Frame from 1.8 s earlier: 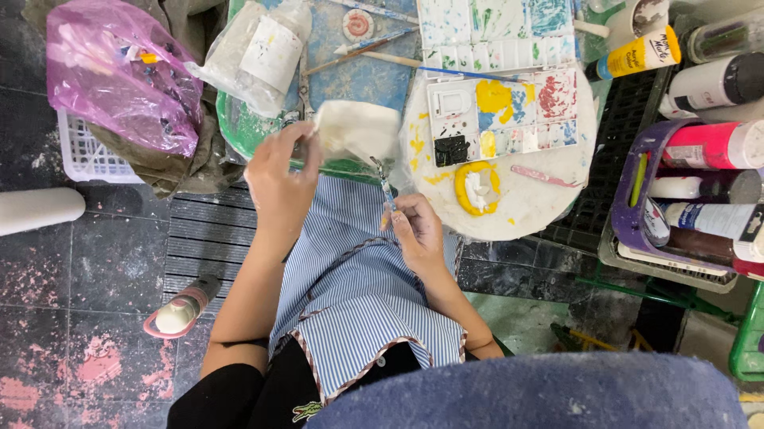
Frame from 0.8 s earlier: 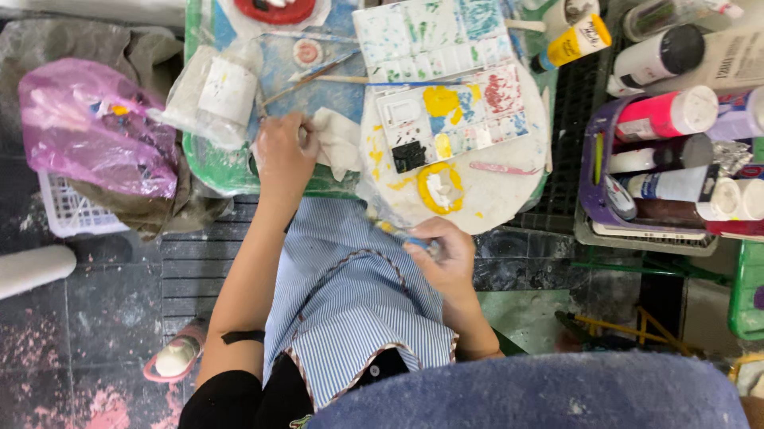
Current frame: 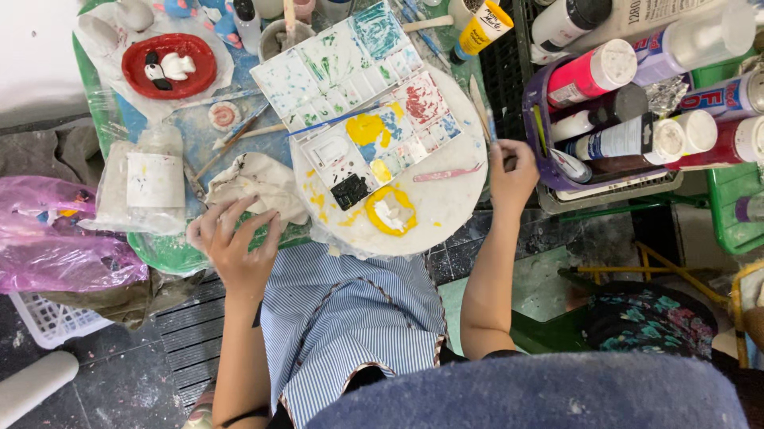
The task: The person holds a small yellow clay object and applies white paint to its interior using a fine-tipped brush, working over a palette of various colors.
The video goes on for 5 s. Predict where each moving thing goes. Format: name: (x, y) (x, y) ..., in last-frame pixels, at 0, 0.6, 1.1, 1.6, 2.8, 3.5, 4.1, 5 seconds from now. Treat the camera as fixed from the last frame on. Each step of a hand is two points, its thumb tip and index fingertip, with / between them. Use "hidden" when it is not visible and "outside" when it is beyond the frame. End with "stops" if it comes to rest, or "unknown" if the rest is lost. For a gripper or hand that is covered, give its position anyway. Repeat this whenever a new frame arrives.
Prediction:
left hand: (277, 217)/(271, 216) (253, 237)/(256, 234) (257, 250)/(245, 258) (268, 271)/(259, 271) (284, 298)/(267, 289) (246, 274)/(247, 269) (323, 287)/(305, 244) (255, 244)/(252, 238)
right hand: (495, 145)/(502, 144) (528, 169)/(526, 165) (483, 190)/(487, 184) (387, 190)/(378, 181) (294, 292)/(290, 284) (301, 284)/(302, 286) (300, 277)/(269, 265) (410, 317)/(380, 301)

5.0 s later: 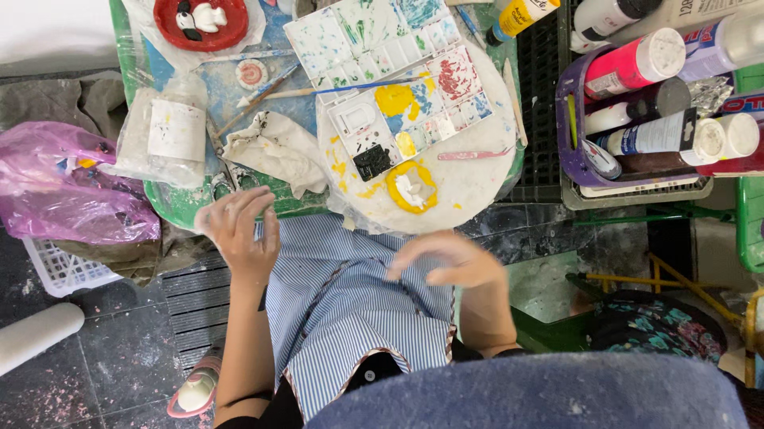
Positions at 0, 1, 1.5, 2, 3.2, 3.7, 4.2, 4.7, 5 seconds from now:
blue fine-tipped paintbrush: (363, 86) (380, 58) hidden hidden (495, 155) (517, 119) (510, 147) (487, 235) (481, 236)
left hand: (273, 203)/(272, 196) (292, 203)/(288, 199) (280, 165)/(272, 151) (282, 159)/(273, 145) (277, 155)/(263, 138) stops
right hand: (430, 281)/(399, 265) (372, 54)/(373, 40) unknown

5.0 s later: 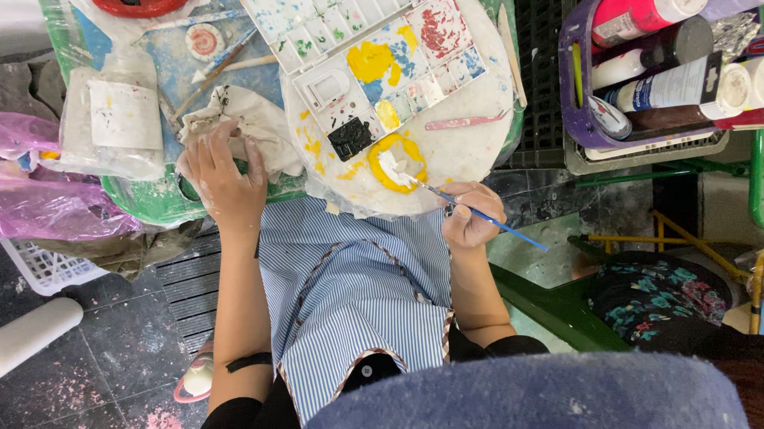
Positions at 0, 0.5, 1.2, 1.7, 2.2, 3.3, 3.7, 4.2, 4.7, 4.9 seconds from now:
right hand: (456, 206)/(465, 195) (460, 208)/(466, 198) (462, 212)/(463, 199) (463, 211)/(464, 198) (461, 208)/(458, 196) (459, 219)/(468, 208) (460, 216)/(474, 210) (456, 205)/(466, 202) stops

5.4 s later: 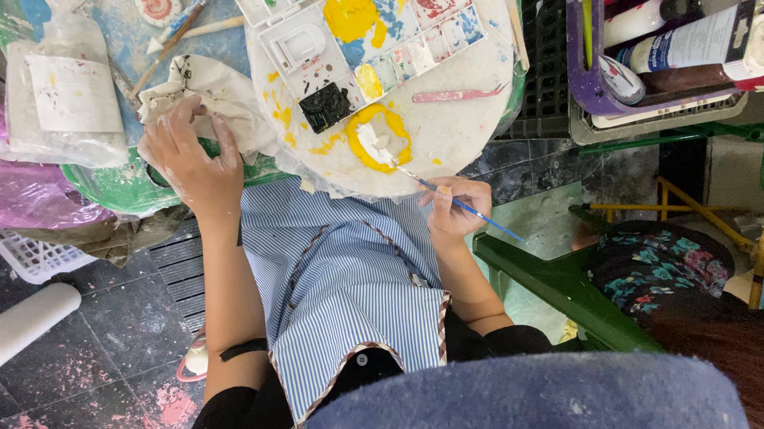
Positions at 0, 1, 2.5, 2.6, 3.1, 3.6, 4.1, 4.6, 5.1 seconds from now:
blue fine-tipped paintbrush: (461, 204) (489, 196) (494, 176) (494, 180) (481, 207) (482, 215) (471, 222) (480, 212) (468, 226)
small yellow clay dish with white figure: (378, 138) (378, 138) (380, 155) stops
left hand: (219, 122)/(199, 106) (391, 169)/(331, 129) (397, 177)/(342, 140) (399, 178)/(342, 141) (400, 178)/(343, 143) stops
right hand: (445, 188)/(457, 187) (488, 183)/(484, 174) (478, 178)/(465, 168) (478, 182)/(465, 171) (447, 198)/(445, 183) (449, 204)/(448, 186) (436, 203)/(435, 191) (449, 203)/(443, 188) (428, 203)/(429, 193)

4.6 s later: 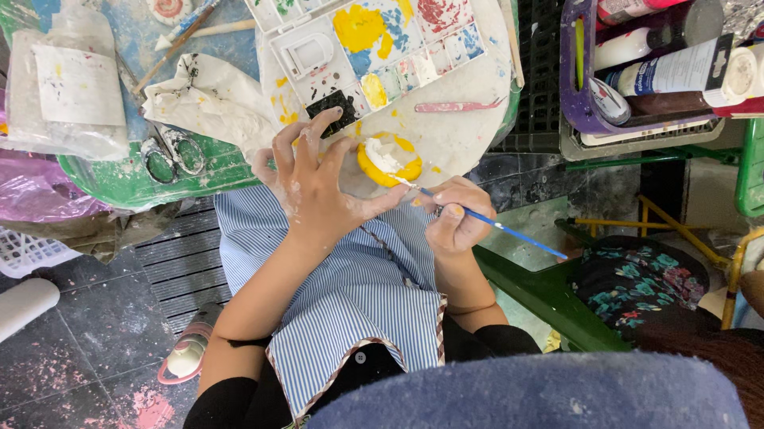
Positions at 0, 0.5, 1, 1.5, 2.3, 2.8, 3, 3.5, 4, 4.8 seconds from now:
blue fine-tipped paintbrush: (480, 217) (468, 230) (481, 225) (500, 193) (494, 178) (494, 171) (501, 173) (494, 178) (494, 197) (493, 202)
right hand: (450, 207)/(444, 193) (431, 207)/(430, 197) (449, 207)/(446, 196) (482, 192)/(481, 182) (468, 172)/(465, 168) (467, 168)/(464, 162) (480, 170)/(473, 164) (468, 172)/(465, 167) (470, 181)/(473, 179) (465, 191)/(468, 182)

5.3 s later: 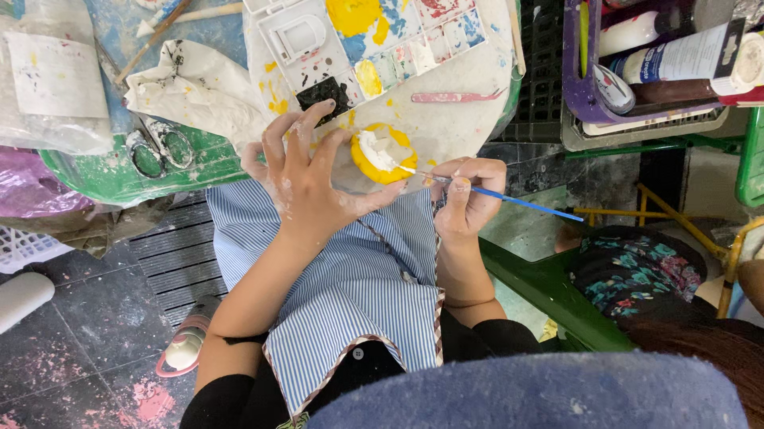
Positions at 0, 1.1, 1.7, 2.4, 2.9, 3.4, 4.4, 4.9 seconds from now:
blue fine-tipped paintbrush: (493, 194) (496, 182) (488, 185) (486, 195) (464, 213) (474, 199) (478, 200) (454, 212)
small yellow clay dish with white figure: (383, 153) (378, 151) (377, 152) (377, 151) (377, 152) (405, 159) stops
left hand: (405, 177)/(346, 137) (393, 180)/(339, 132) (394, 184)/(343, 127) (393, 183)/(342, 128) (394, 185)/(340, 134) (388, 180)/(359, 162) (387, 183)/(363, 156) (387, 181)/(359, 169)
right hand: (462, 180)/(466, 172) (455, 170)/(459, 164) (442, 179)/(440, 171) (440, 184)/(435, 172) (436, 179)/(435, 168) (445, 172)/(460, 168) (454, 170)/(466, 171) (443, 166)/(450, 173)

